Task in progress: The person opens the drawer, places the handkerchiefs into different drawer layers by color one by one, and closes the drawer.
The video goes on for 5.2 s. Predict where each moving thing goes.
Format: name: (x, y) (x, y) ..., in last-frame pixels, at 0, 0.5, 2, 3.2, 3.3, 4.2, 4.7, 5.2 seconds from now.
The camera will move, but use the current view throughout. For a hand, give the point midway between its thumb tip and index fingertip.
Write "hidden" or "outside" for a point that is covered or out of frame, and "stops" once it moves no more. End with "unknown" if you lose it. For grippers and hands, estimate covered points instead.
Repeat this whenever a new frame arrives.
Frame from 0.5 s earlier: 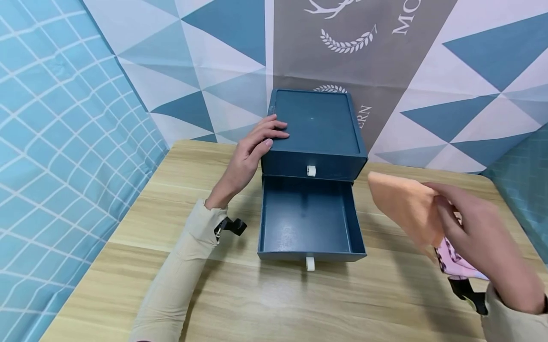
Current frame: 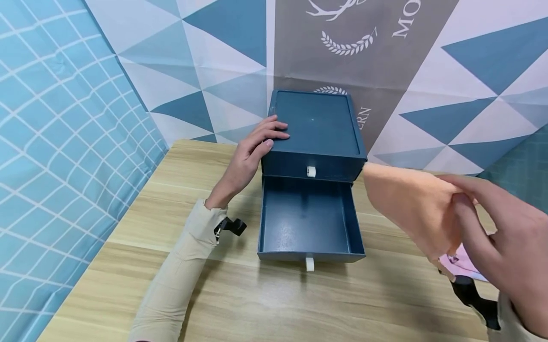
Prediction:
orange handkerchief: (413, 205) (383, 206) (314, 213) (305, 219) (305, 219) (305, 213) stops
right hand: (448, 186) (421, 189) (327, 195) (314, 195) (314, 195) (309, 276) (304, 315) (290, 292)

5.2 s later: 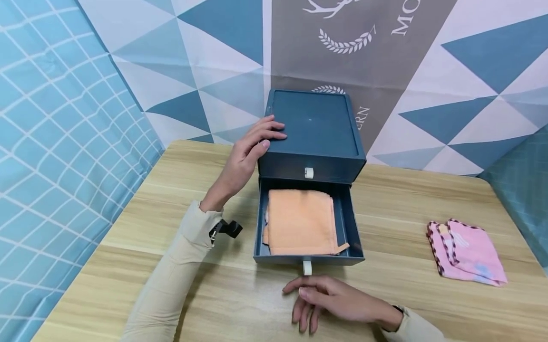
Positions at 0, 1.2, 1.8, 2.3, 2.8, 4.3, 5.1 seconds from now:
dark blue drawer with white tab: (308, 226) (307, 225) (309, 222) (307, 218) (307, 214) (304, 199) (304, 194)
right hand: (288, 296) (284, 279) (282, 268) (281, 258) (281, 253) (280, 220) (282, 205)

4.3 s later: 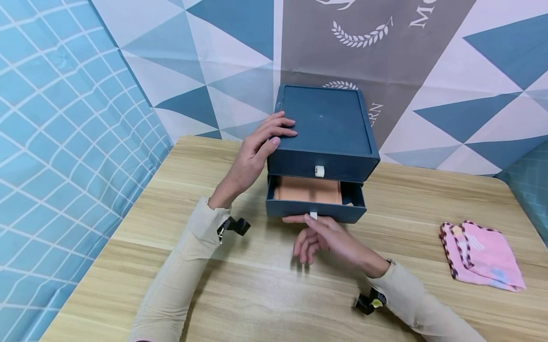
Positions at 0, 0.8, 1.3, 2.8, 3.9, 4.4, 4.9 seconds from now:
dark blue drawer with white tab: hidden hidden hidden (308, 204) (309, 210) (309, 218) (309, 225)
right hand: (289, 219) (291, 204) (292, 196) (295, 221) (299, 234) (299, 250) (300, 266)

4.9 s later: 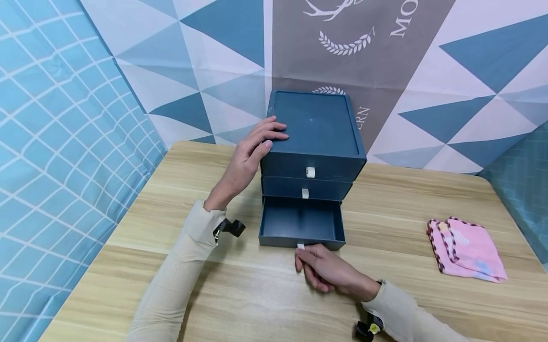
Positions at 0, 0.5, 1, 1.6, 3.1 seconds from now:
dark blue drawer with white tab: (301, 224) (301, 233) (302, 239) stops
right hand: (293, 264) (293, 284) (291, 297) (300, 317) (399, 227)

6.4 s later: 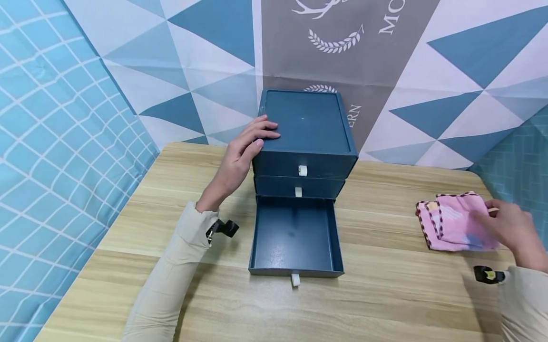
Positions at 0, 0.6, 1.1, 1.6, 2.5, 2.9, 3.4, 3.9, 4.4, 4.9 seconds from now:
pink handkerchief with checkered trim: (456, 223) (456, 216) (448, 214) (437, 214) (400, 222) (389, 219) (359, 220) (324, 227) (305, 237) (300, 245)
right hand: (482, 213) (477, 200) (465, 199) (455, 199) (414, 209) (399, 206) (371, 207) (331, 214) (305, 224) (291, 231)

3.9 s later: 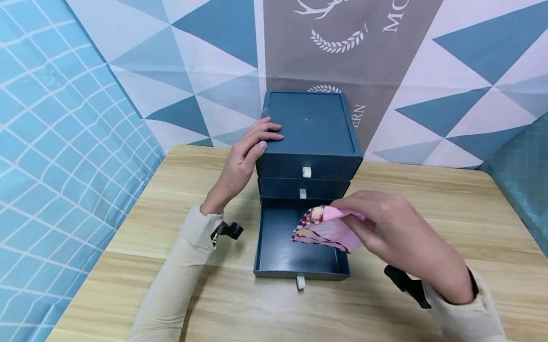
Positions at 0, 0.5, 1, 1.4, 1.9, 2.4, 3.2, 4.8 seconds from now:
pink handkerchief with checkered trim: (329, 229) (310, 238) (305, 246) (300, 244) (301, 241) stops
right hand: (335, 215) (310, 225) (296, 232) (287, 227) (295, 218) (299, 219) (292, 324) (292, 293)

